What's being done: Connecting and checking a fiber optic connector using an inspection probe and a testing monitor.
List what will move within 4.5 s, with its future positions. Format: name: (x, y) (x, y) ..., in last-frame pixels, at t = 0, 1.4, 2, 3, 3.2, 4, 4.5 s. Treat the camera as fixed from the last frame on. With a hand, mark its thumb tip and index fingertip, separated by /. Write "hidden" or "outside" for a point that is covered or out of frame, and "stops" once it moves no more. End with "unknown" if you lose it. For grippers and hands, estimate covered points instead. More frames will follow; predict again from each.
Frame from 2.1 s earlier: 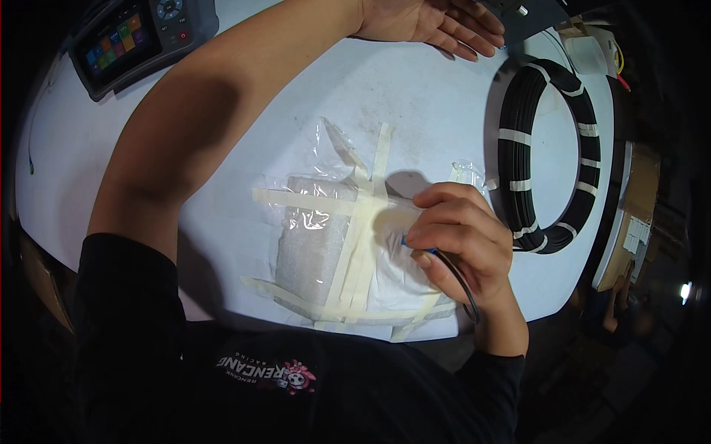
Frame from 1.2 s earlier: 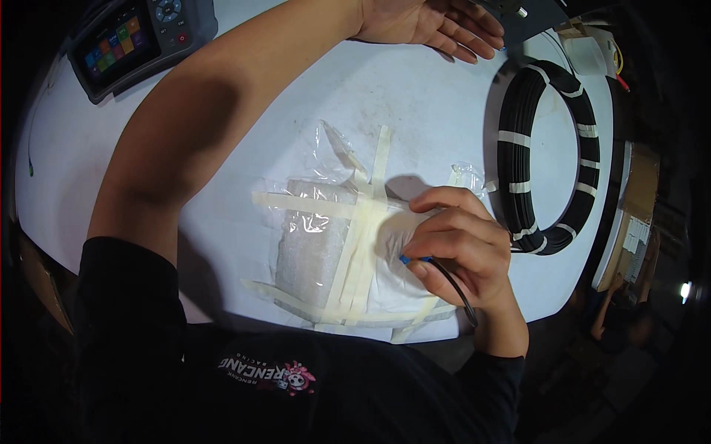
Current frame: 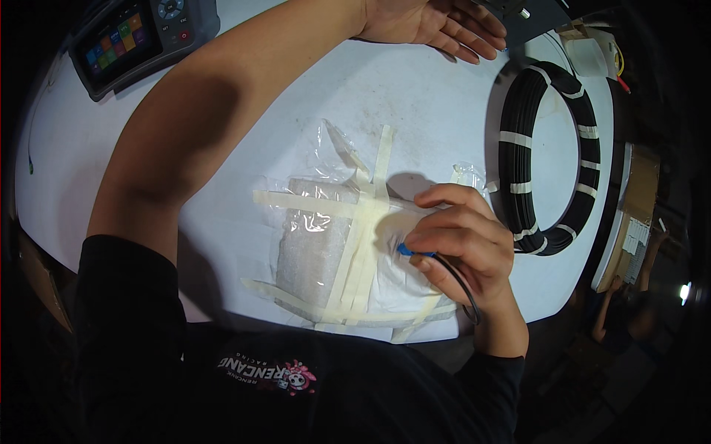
blue fiber optic connector on black cable: (410, 251) (408, 258) (405, 254) (402, 261) (403, 243) (404, 242) (394, 252)

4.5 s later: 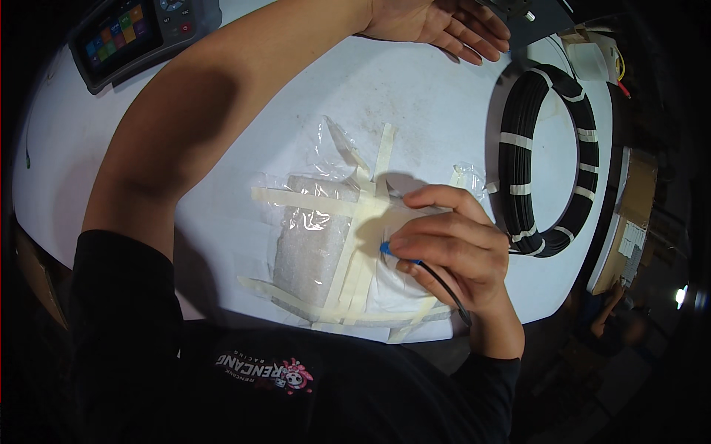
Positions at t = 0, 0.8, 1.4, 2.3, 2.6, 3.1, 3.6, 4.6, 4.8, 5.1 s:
blue fiber optic connector on black cable: (392, 251) (397, 245) (406, 241) (407, 257) (408, 261) (411, 250) (412, 258) (420, 266) (422, 254) (424, 249)
right hand: (394, 263)/(398, 242) (399, 266)/(396, 243) (402, 264)/(399, 240) (404, 261)/(404, 243) (407, 261)/(405, 244) (409, 255)/(409, 241) (413, 255)/(412, 242) (421, 264)/(419, 251) (422, 255)/(424, 241) (423, 253)/(427, 241)

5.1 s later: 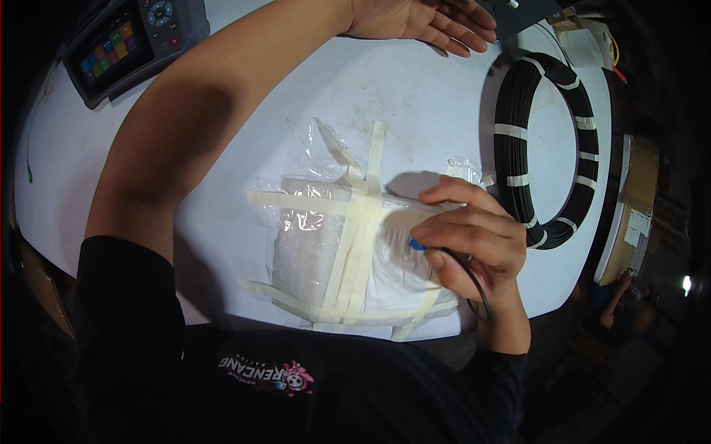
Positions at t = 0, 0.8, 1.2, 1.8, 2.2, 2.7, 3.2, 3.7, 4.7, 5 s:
blue fiber optic connector on black cable: (420, 245) (424, 259) (445, 241) (442, 255) (451, 245) (439, 261) (420, 282) (413, 286) (422, 272) (408, 283)
right hand: (419, 250)/(422, 237) (429, 266)/(429, 245) (446, 251)/(449, 229) (445, 263)/(443, 243) (448, 259)/(448, 240) (440, 265)/(439, 248) (428, 284)/(425, 270) (422, 292)/(418, 281) (425, 283)/(421, 271) (417, 296)/(409, 282)

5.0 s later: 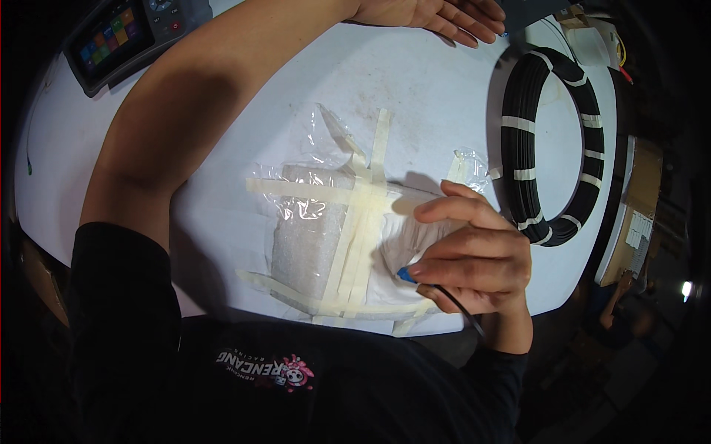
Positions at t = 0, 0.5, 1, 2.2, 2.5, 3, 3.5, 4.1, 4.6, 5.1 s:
blue fiber optic connector on black cable: (409, 274) (392, 276) hidden (385, 289) (387, 285) (390, 279) (393, 274) (399, 268) (418, 271) (439, 269)
right hand: (417, 287)/(410, 273) (407, 291)/(399, 278) (407, 305)/(396, 295) (396, 299)/(388, 292) (393, 304)/(389, 295) (399, 295)/(395, 287) (402, 290)/(400, 284) (406, 287)/(411, 274) (422, 286)/(424, 272) (443, 284)/(441, 267)

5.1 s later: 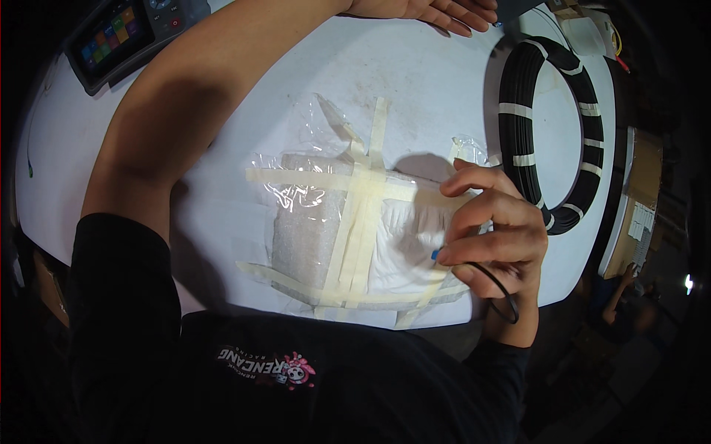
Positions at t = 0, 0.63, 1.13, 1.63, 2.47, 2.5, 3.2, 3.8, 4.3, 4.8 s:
blue fiber optic connector on black cable: (439, 255) (443, 247) (445, 238) (440, 247) (446, 217) (445, 214) (442, 233) (437, 252) (450, 232) (453, 228)
right hand: (443, 271)/(440, 253) (449, 251)/(446, 238) (449, 244)/(450, 230) (446, 259)/(443, 244) (441, 245)/(443, 234) (444, 238)/(446, 227) (444, 250)/(444, 233) (446, 253)/(442, 243) (455, 242)/(449, 229) (457, 240)/(456, 217)

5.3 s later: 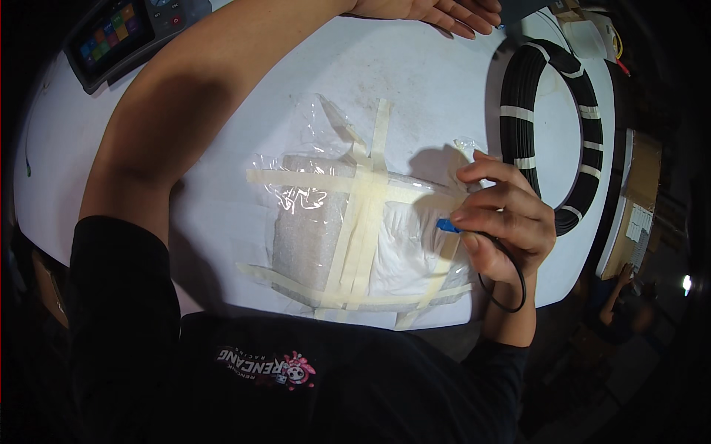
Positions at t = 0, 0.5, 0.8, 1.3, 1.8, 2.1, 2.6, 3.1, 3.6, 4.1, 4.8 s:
blue fiber optic connector on black cable: (448, 225) (441, 244) (440, 242) (448, 231) (441, 235) (445, 226) (427, 249) (435, 255) (454, 199) outside outside
left hand: outside/(490, 9) outside/(488, 11) outside/(489, 11) outside/(490, 11) outside/(488, 10) outside/(491, 11) outside/(490, 7) outside/(490, 14) outside/(486, 11) outside outside
right hand: (455, 241)/(454, 218) (454, 249)/(449, 234) (452, 248)/(450, 232) (455, 239)/(452, 225) (452, 242)/(451, 224) (453, 236)/(452, 222) (444, 252)/(440, 237) (443, 253)/(439, 246) (467, 220)/(469, 204) (484, 18)/outside (478, 22)/outside

